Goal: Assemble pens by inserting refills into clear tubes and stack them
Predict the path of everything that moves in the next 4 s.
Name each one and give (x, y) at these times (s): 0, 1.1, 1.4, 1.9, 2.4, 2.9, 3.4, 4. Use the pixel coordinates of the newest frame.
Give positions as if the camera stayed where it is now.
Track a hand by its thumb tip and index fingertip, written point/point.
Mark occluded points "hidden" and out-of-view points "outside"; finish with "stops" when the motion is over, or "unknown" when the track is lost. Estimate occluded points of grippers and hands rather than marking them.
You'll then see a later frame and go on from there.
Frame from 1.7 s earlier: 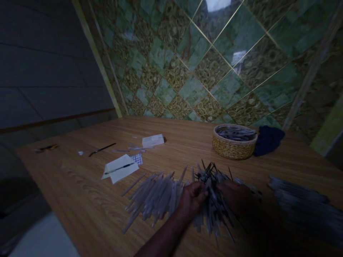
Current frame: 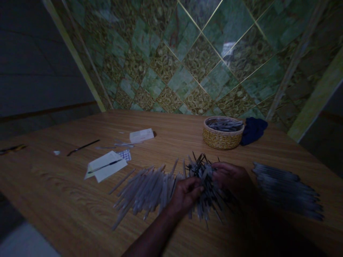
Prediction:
clear pen tube: (204, 181) (196, 176) (194, 175) (189, 173) (188, 173) (187, 173) (183, 173) (187, 181)
left hand: (204, 188)/(202, 190) (195, 176)/(198, 177) (192, 173)/(195, 177) (190, 172)/(189, 166) (189, 172)/(189, 169) (187, 171)/(189, 171) (186, 169)/(186, 169) (182, 166)/(183, 166)
right hand: (213, 173)/(210, 170) (208, 185)/(204, 185) (205, 182)/(204, 182) (206, 185)/(205, 184) (206, 185)/(207, 189) (207, 183)/(206, 184) (205, 181)/(207, 183) (197, 193)/(196, 197)

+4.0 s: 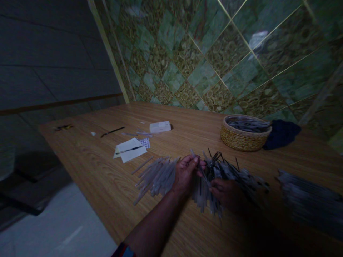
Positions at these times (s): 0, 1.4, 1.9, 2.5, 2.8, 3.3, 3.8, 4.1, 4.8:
clear pen tube: (203, 173) (201, 199) (201, 199) (198, 185) (199, 157) (198, 159) stops
left hand: (200, 158)/(200, 159) (204, 205)/(204, 214) (204, 207)/(205, 211) (201, 191)/(200, 199) (204, 156)/(204, 159) (202, 159)/(203, 163) stops
right hand: (211, 187)/(210, 190) (207, 215)/(206, 219) (203, 200)/(206, 210) (213, 180)/(210, 182) (221, 172)/(219, 174) (220, 172)/(217, 174) stops

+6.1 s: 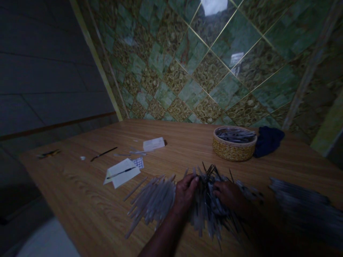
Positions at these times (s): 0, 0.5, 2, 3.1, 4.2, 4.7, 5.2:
clear pen tube: (195, 177) (195, 178) (207, 181) (213, 183) (214, 187) stops
left hand: (197, 180)/(200, 182) (198, 179)/(200, 181) (205, 187)/(209, 190) (210, 192)/(213, 191) (213, 195)/(217, 199) (213, 195)/(216, 201) (214, 196)/(215, 204)
right hand: (216, 192)/(215, 192) (219, 187)/(219, 190) (215, 184)/(217, 182) (222, 180)/(218, 180) (223, 184)/(219, 183) stops

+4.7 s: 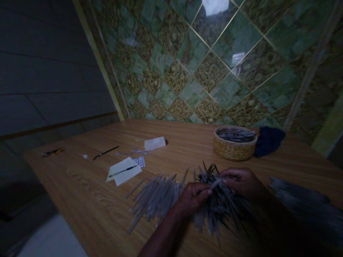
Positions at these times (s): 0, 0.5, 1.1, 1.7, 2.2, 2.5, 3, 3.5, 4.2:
clear pen tube: (214, 185) (214, 185) (214, 185) (191, 182) (191, 184) (192, 184) (197, 180) (205, 184) (211, 185)
left hand: (213, 192)/(216, 198) (214, 193)/(215, 201) (211, 192)/(207, 202) (196, 172)/(198, 175) (195, 172)/(197, 174) (197, 173)/(198, 176) (200, 176)/(201, 180) (208, 184)/(209, 187) (213, 188)/(213, 193)
right hand: (223, 181)/(219, 180) (223, 182)/(219, 183) (222, 182)/(220, 182) (220, 193)/(215, 195) (226, 213)/(222, 219) (227, 216)/(219, 220) (215, 189)/(215, 189) (211, 183)/(206, 181) (217, 174)/(216, 172)

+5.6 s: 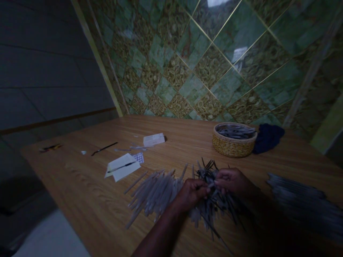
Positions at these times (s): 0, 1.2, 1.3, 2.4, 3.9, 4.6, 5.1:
clear pen tube: (211, 186) (208, 184) (208, 183) (210, 181) (291, 179) hidden hidden
thin black pen refill: (214, 183) (211, 182) (211, 181) (212, 180) (293, 179) hidden hidden
left hand: (211, 190)/(209, 196) (210, 189)/(208, 195) (209, 189)/(208, 194) (203, 187)/(203, 191) (184, 173)/(183, 175) (185, 172)/(184, 172) (185, 171)/(185, 164)
right hand: (212, 181)/(216, 186) (212, 177)/(220, 187) (212, 178)/(218, 186) (219, 177)/(219, 176) (305, 182)/(299, 184) (265, 179)/(262, 182) (220, 200)/(216, 194)

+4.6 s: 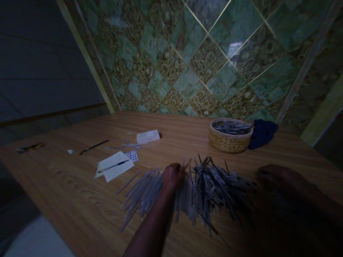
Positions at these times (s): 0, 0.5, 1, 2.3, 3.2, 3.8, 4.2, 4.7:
clear pen tube: (181, 168) (182, 169) (188, 173) hidden (193, 173) (195, 171) (194, 172) (189, 168)
left hand: (183, 170)/(182, 169) (182, 168)/(183, 161) (193, 171)/(193, 169) unknown
right hand: (263, 175)/(260, 178) (219, 197)/(215, 191) (217, 204)/(215, 196) (216, 199)/(220, 202) (214, 199)/(213, 202) (201, 180)/(200, 180) (200, 178)/(199, 181) (198, 176)/(195, 178)

